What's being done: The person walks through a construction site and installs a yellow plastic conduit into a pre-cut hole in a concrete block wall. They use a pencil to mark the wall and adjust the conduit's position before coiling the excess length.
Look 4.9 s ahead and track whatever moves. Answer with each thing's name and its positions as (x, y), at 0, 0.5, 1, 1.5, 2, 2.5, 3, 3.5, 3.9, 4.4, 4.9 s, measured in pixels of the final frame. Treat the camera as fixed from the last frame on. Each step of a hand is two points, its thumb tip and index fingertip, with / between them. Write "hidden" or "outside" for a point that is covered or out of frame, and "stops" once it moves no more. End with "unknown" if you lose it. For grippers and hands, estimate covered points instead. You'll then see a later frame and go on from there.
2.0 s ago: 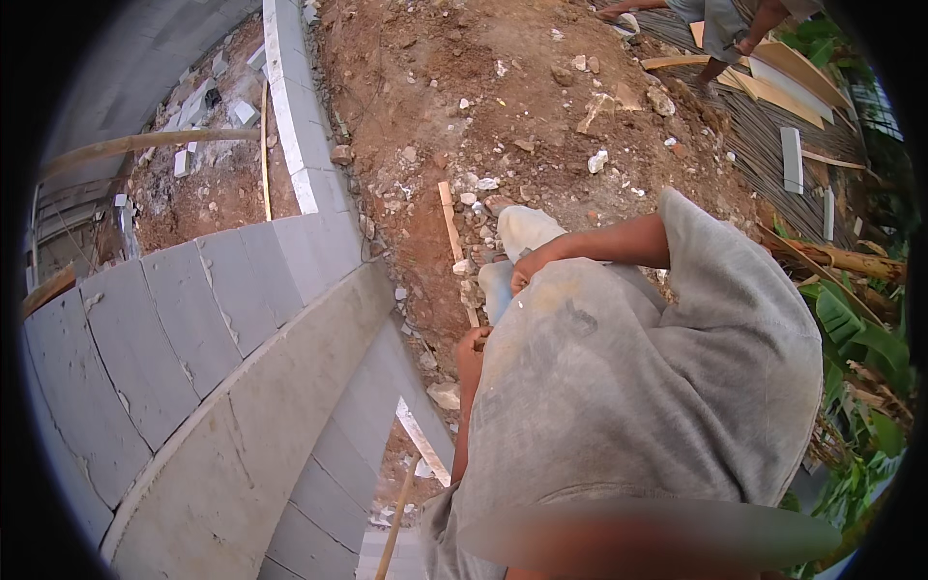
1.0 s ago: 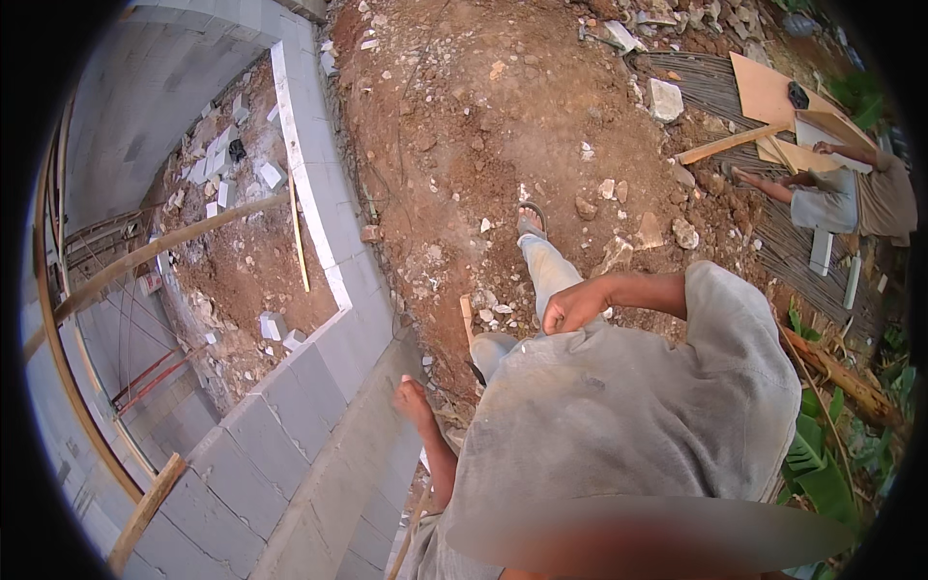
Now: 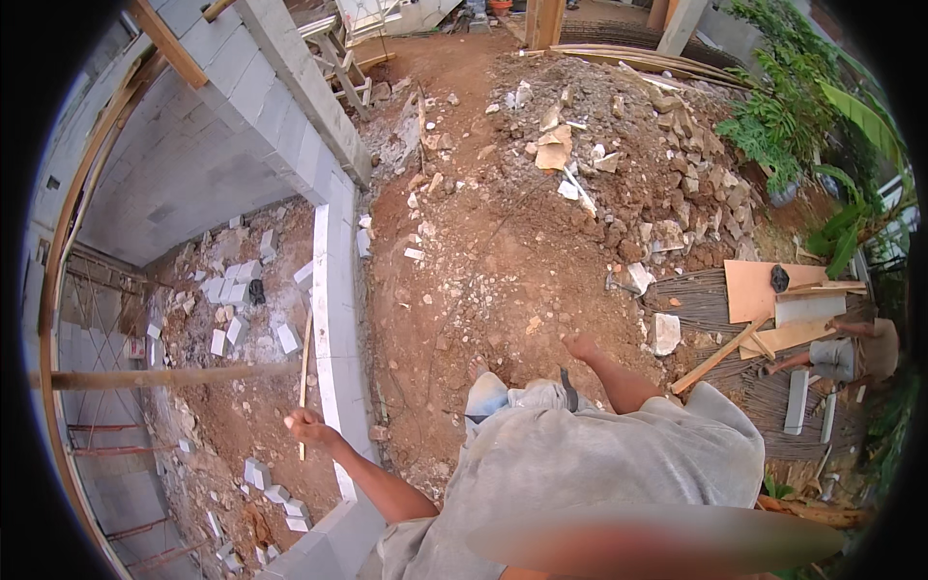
yellow translucent plastic tube: (294, 422) (231, 268) (353, 52) (383, 47) (351, 31) (359, 51) (381, 55) (369, 26) (340, 4) (382, 50) (346, 11)
left hand: (281, 420)/(308, 424) (220, 268)/(248, 277) (260, 20)/(288, 40) (315, 20)/(345, 20) (331, 24)/(349, 27) outside outside outside/(385, 11) outside (323, 11)/(327, 26) outside
right hand: (558, 335)/(574, 340) (526, 226)/(538, 232) (406, 112)/(412, 121) (398, 83)/(399, 94) (355, 43)/(364, 46) (369, 94)/(371, 96) (345, 85)/(352, 84) (343, 47)/(340, 45) (313, 15)/(318, 12) (384, 81)/(380, 81) (352, 22)/(330, 32)

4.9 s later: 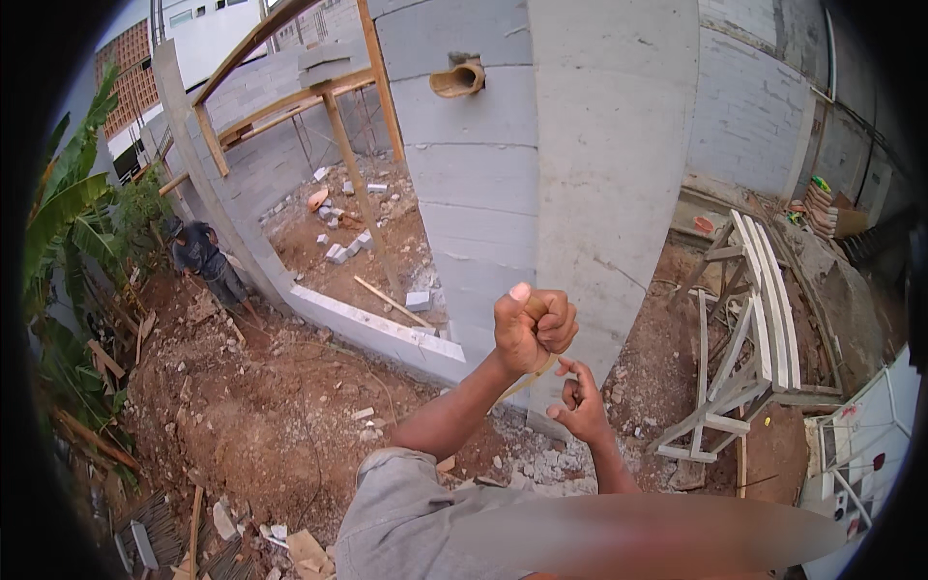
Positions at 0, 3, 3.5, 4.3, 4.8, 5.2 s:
yellow translucent plastic tube: (522, 384) hidden (512, 237) (607, 78) (588, 92) (594, 96)

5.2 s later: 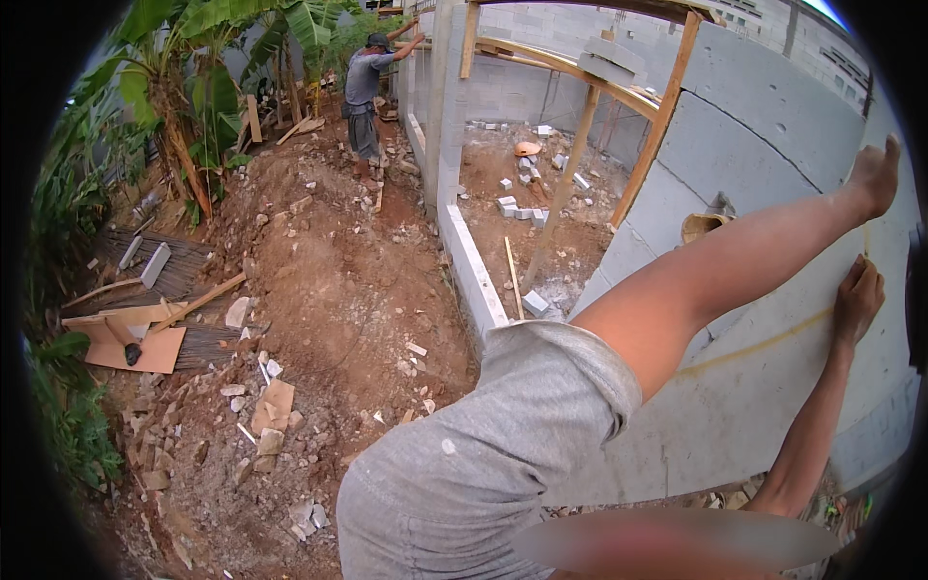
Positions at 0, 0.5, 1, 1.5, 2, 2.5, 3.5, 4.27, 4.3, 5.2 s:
yellow translucent plastic tube: (776, 338) (794, 333) (784, 320) (771, 315) (865, 227) hidden hidden (807, 169) (808, 173) (822, 208)
right hand: (859, 260)/(862, 258) (864, 257)/(870, 256) (860, 260)/(864, 257) (836, 245)/(840, 253) (889, 171)/(892, 187) unknown

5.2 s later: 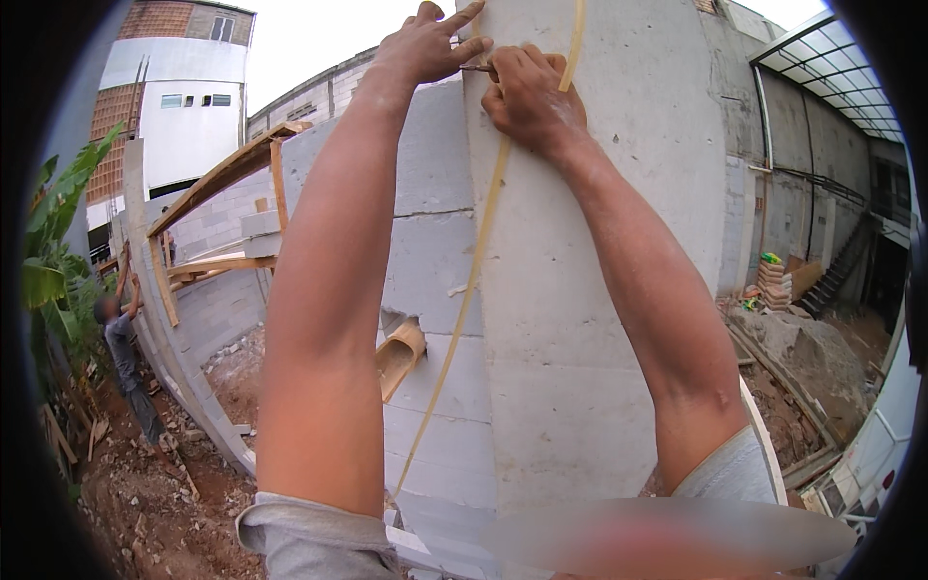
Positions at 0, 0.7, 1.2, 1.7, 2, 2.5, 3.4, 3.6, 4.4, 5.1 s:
yellow translucent plastic tube: (487, 217) (485, 162) outside (359, 233) (376, 243) (409, 210) (469, 108) (472, 103) (470, 89) (473, 70)
short dark pencil: (477, 68) (519, 16) outside (663, 131) (667, 150) (683, 166) hidden hidden hidden hidden
left hand: (480, 46)/(467, 5) (509, 43)/(478, 10) (507, 40)/(484, 5) (414, 22)/(402, 10) (415, 26)/(415, 15) (438, 25)/outside (462, 31)/outside (462, 26)/outside (465, 23)/outside (476, 21)/outside
right hand: (497, 85)/(494, 70) (530, 29)/(531, 30) (520, 4)/(523, 3) (642, 142)/(672, 147) (649, 159)/(676, 165) (667, 168)/(686, 176) outside outside outside outside

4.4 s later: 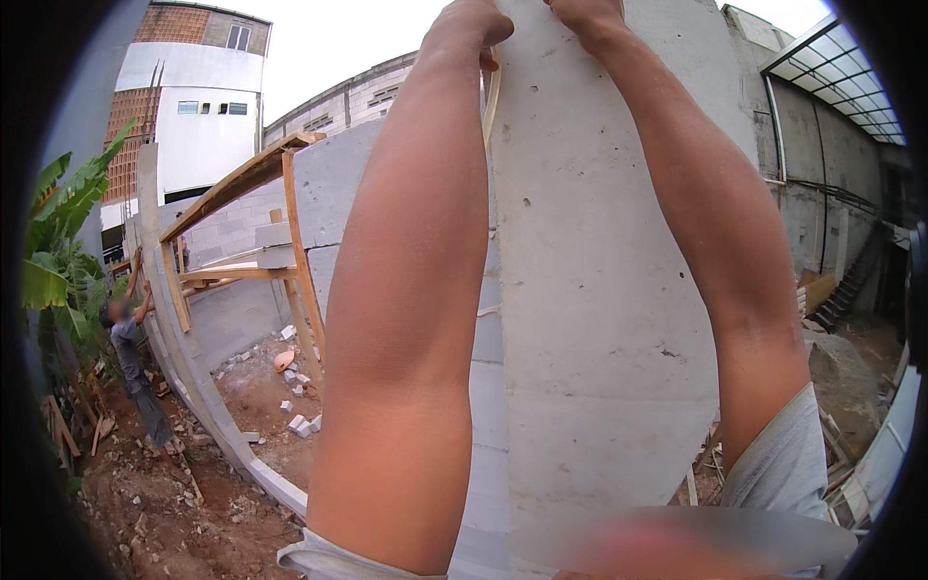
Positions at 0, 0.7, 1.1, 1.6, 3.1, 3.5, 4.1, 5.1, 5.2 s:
yellow translucent plastic tube: (493, 99) (496, 79) (506, 61) outside outside outside (428, 202) (391, 190) (404, 195)
short dark pencil: hidden hidden hidden outside hidden outside (589, 171) (576, 168) (577, 172)
left hand: (488, 28)/outside (498, 27)/(497, 4) (500, 27)/(495, 13) (511, 26)/outside (509, 24)/outside (502, 21)/(487, 9) (473, 11)/(476, 9) outside (448, 1)/(439, 4)
right hand: outside outside outside outside outside outside (600, 159)/(613, 165) (590, 152)/(602, 164) (589, 159)/(600, 169)

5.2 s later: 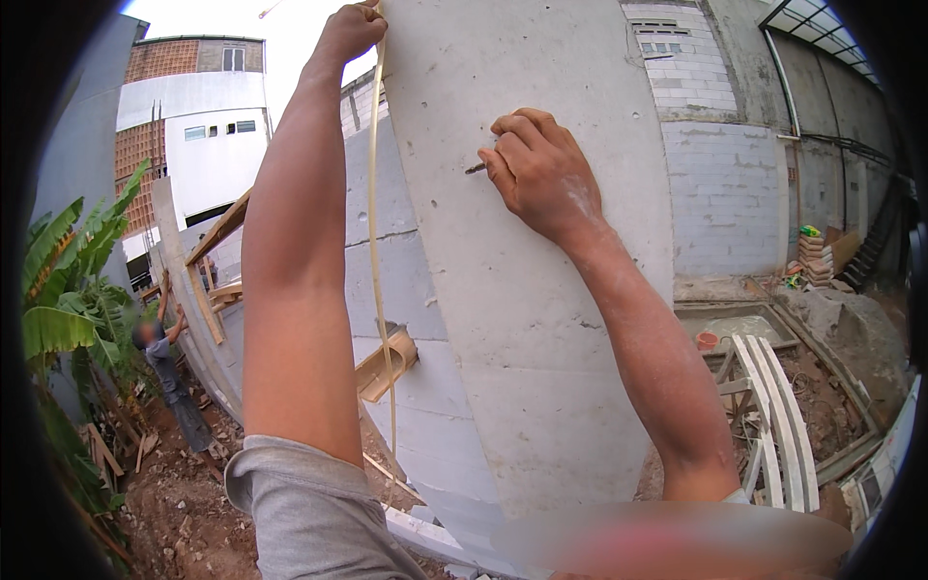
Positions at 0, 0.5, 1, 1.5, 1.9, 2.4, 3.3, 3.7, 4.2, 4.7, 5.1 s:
yellow translucent plastic tube: (371, 203) (370, 206) (372, 215) (385, 96) (391, 101) (390, 98) (390, 92) (392, 93) (392, 92) (393, 90) (388, 75)
left hand: (374, 25)/(371, 27) (371, 30)/(371, 14) (373, 28)/outside (378, 28)/outside (381, 25)/outside (380, 24)/outside (380, 26)/outside (381, 24)/outside (381, 22)/outside (383, 21)/outside (383, 22)/(359, 3)

